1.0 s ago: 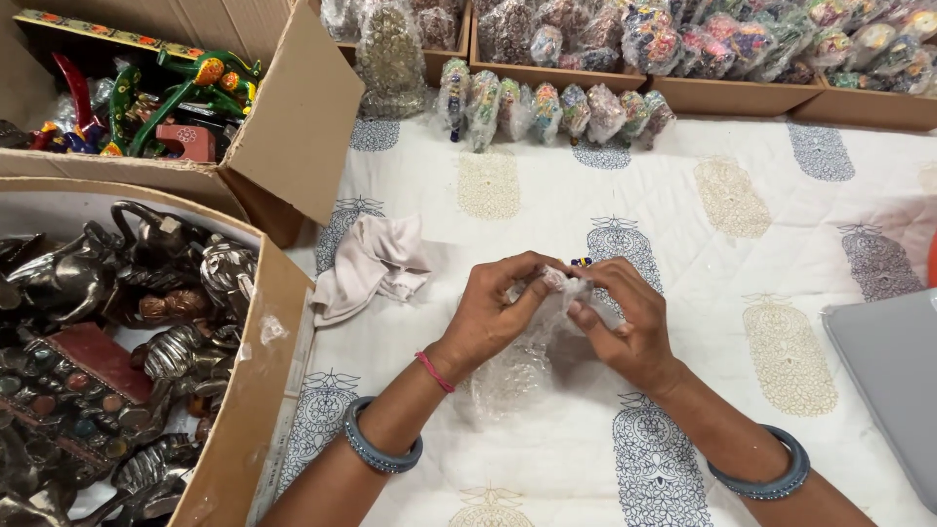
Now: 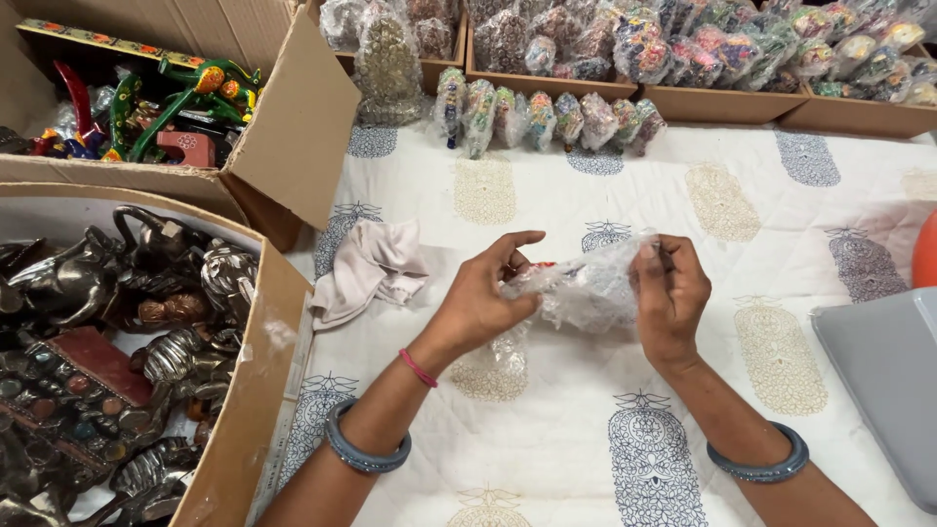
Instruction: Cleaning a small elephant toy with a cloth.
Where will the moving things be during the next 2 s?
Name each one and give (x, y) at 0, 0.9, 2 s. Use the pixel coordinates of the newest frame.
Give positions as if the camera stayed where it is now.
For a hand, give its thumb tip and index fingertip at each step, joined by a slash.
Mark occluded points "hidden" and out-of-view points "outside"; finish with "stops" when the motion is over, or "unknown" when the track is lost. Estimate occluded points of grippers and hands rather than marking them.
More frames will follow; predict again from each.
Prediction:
clear bubble wrap sheet: (578, 293) (554, 289) (551, 301)
left hand: (537, 303)/(540, 237) (489, 249)/(497, 226) (505, 253)/(500, 271)

